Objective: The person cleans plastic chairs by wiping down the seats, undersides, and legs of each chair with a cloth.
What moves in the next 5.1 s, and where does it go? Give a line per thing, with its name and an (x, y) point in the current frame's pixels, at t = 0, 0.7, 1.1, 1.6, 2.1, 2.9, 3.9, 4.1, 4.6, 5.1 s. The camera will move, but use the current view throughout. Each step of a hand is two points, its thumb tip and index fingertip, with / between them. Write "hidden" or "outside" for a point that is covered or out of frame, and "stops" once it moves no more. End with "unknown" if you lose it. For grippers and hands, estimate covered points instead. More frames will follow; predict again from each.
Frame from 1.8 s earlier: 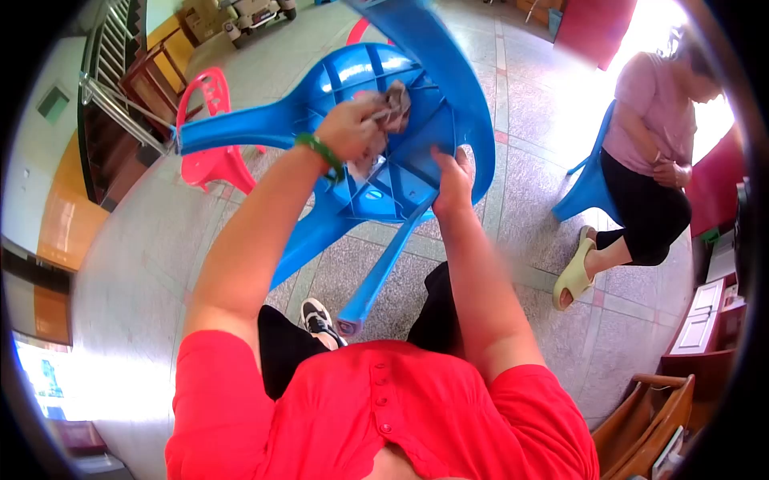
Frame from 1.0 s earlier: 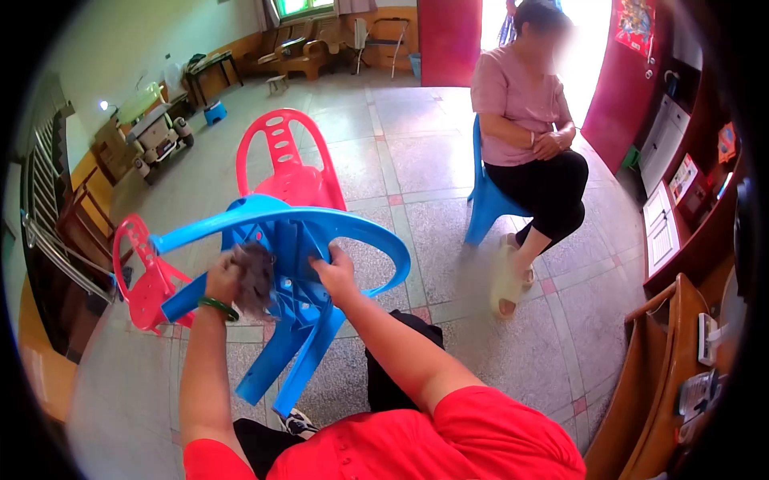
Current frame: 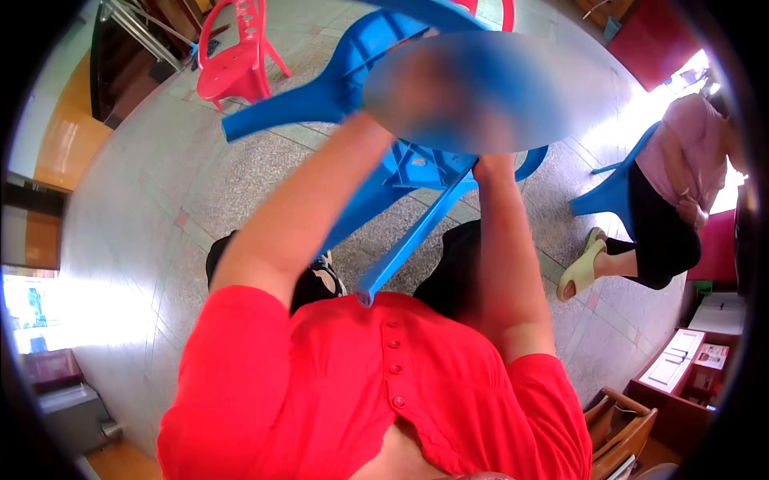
blue plastic chair: (421, 102) (412, 102) (426, 92) (452, 97) (426, 93) (424, 92) (468, 82) (472, 85) (450, 96) (444, 119)
grey-pink cleaning cloth: (433, 90) (447, 106) (452, 140) (380, 97) (376, 158) (364, 116) (230, 141) (209, 147) (406, 126) (356, 178)
left hand: (438, 75)/(443, 61) (437, 97)/(441, 91) (435, 155)/(457, 141) (374, 83)/(392, 80) (361, 147)/(363, 144) (361, 103)/(371, 103) (216, 191)/(215, 188) (209, 163)/(206, 157) (410, 122)/(410, 94) (335, 187)/(357, 162)
right hand: (476, 100)/(473, 97) (469, 98)/(464, 100) (483, 101)/(476, 103) (516, 100)/(510, 97) (482, 85)/(483, 85) (482, 84)/(485, 88) (528, 92)/(529, 93) (533, 99)/(533, 99) (508, 94)/(512, 93) (505, 100)/(507, 101)

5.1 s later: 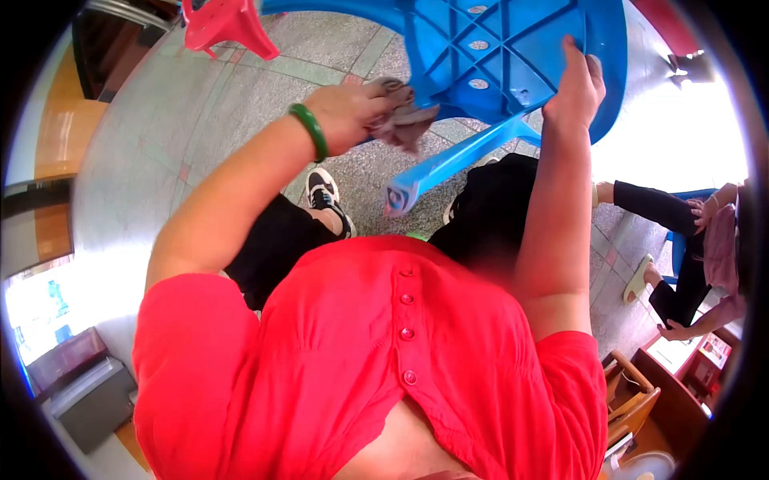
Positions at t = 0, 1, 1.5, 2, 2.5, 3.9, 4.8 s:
blue plastic chair: (499, 54) (516, 51) (508, 48) (527, 47) (496, 28) (475, 26) (477, 50)
grey-pink cleaning cloth: (400, 114) (377, 142) (383, 39) (375, 63) (364, 98) (349, 94) (400, 125)
left hand: (376, 124)/(400, 97) (383, 129)/(379, 115) (413, 54)/(412, 52) (224, 58)/(215, 53) (359, 67)/(369, 71) (348, 66)/(358, 73) (413, 132)/(425, 119)
right hand: (569, 42)/(569, 43) (581, 64)/(581, 67) (556, 50)/(559, 51) (575, 66)/(571, 57) (551, 63)/(545, 54) (508, 20)/(515, 31) (487, 47)/(502, 40)

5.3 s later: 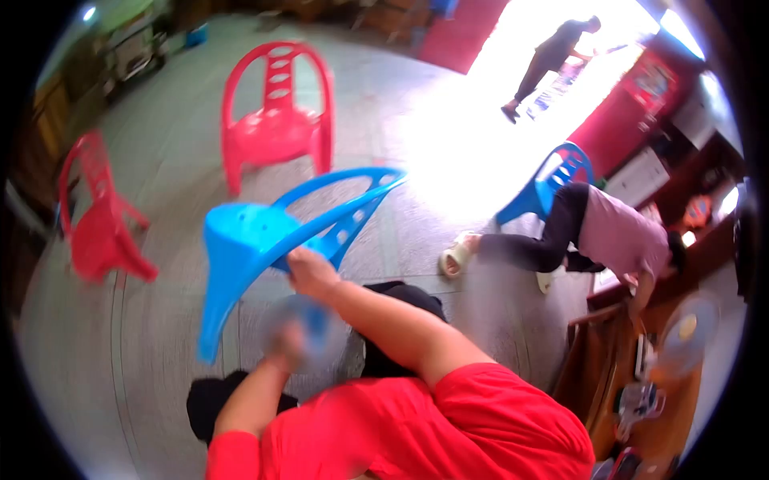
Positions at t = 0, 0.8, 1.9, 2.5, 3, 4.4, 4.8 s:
blue plastic chair: (282, 246) (272, 289) (241, 264) (262, 254) stops
grey-pink cleaning cloth: hidden hidden (317, 394) (314, 390) (306, 354) (353, 340) (353, 340)
left hand: (319, 329)/(311, 318) (288, 411)/(280, 409) (317, 401)/(310, 396) (316, 400)/(307, 397) (272, 344)/(287, 333) (321, 337)/(331, 336) (336, 349)/(334, 350)
right hand: (290, 267)/(290, 260) (278, 350)/(252, 344) (254, 299)/(254, 300) (360, 265)/(358, 265) (362, 316)/(362, 316) (355, 329)/(353, 330) (354, 332)/(355, 321)

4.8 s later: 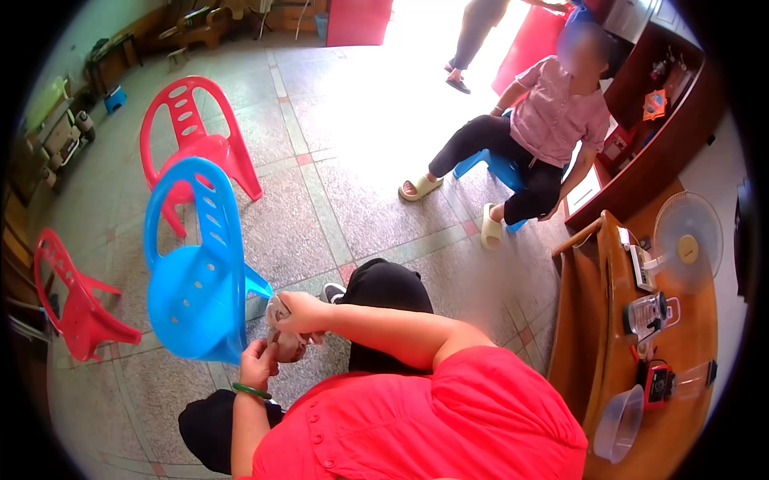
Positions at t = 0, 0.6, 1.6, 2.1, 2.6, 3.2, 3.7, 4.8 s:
blue plastic chair: (204, 276) (204, 276) (204, 276) (204, 276) (204, 276) (204, 276) (199, 274) (137, 396)
grey-pink cleaning cloth: (286, 332) (285, 327) (291, 350) (291, 324) (299, 341) (298, 342) (291, 343) (283, 351)
left hand: (276, 346)/(276, 347) (266, 343)/(268, 344) (274, 347)/(274, 348) (271, 349)/(271, 347) (288, 357)/(288, 356) (282, 357)/(284, 358) (233, 304)/(207, 279) (157, 447)/(147, 443)
right hand: (277, 324)/(282, 313) (298, 314)/(283, 300) (299, 333)/(296, 328) (298, 332)/(302, 328) (305, 340)/(303, 333) (314, 343)/(312, 337) (301, 340)/(305, 337) (296, 351)/(286, 339)

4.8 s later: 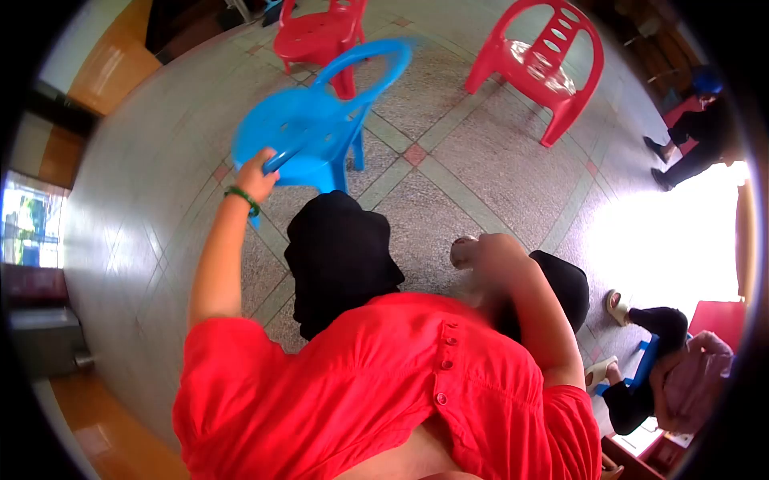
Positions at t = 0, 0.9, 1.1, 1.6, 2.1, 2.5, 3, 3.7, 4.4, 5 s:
blue plastic chair: (310, 126) (186, 295) (205, 298) stops
grey-pink cleaning cloth: (466, 254) (454, 247) (448, 245) (539, 249) (578, 247) (577, 244) (574, 250) (565, 282) (502, 267) (493, 254)
red plastic chair: (537, 70) (537, 70) (537, 70) (537, 70) (537, 70) (541, 86) (503, 129) (497, 170) stops
left hand: (277, 172)/(274, 160) (221, 323)/(203, 314) (196, 309)/(176, 294) (409, 156)/(419, 143) (534, 126)/(519, 122) (536, 94)/(531, 97) (450, 153)/(445, 155) (443, 250)/(438, 244) (486, 264)/(497, 253) (483, 210)/(483, 217)
right hand: (475, 268)/(477, 251) (464, 233)/(471, 226) (461, 227)/(469, 222) (557, 260)/(560, 257) (585, 269)/(590, 268) (583, 265)/(591, 264) (581, 276)/(586, 273) (575, 280)/(563, 282) (535, 269)/(529, 256) (539, 256)/(528, 253)

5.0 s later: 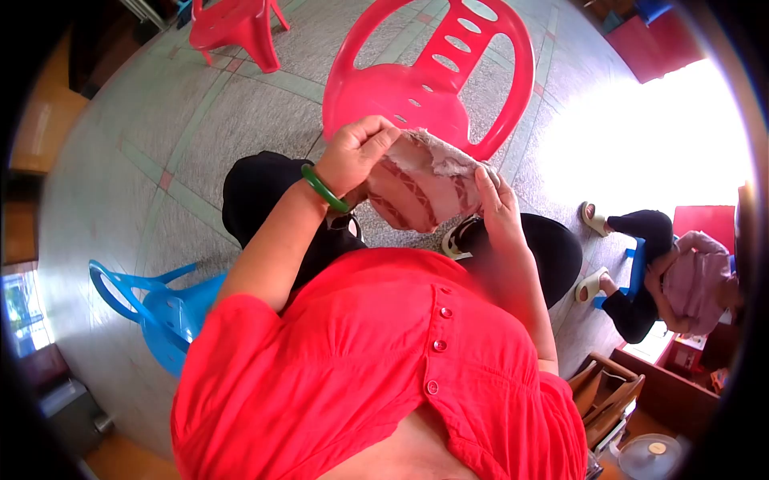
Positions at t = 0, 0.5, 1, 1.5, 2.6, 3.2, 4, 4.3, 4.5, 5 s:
grey-pink cleaning cloth: (423, 180) (428, 178) (370, 168) (302, 108) (325, 107) (334, 107) (331, 99) (336, 97) (326, 98) (292, 112)
red plastic chair: (415, 94) (415, 94) (415, 94) (415, 94) (509, 114) (565, 247) (579, 267) stops
left hand: (394, 133)/(398, 142) (396, 140)/(420, 150) (354, 109)/(375, 120) (275, 67)/(308, 75) (307, 66)/(322, 77) (314, 71)/(325, 80) (303, 67)/(319, 77) (304, 66)/(319, 73) (295, 60)/(320, 68) (270, 78)/(285, 85)
right hand: (479, 171)/(468, 172) (449, 159)/(426, 158) (499, 185)/(485, 179) (540, 138)/(543, 133) (572, 155)/(570, 159) (591, 312)/(587, 311) (622, 325)/(618, 325) (631, 242)/(629, 239) (599, 172)/(594, 166) (457, 153)/(455, 150)

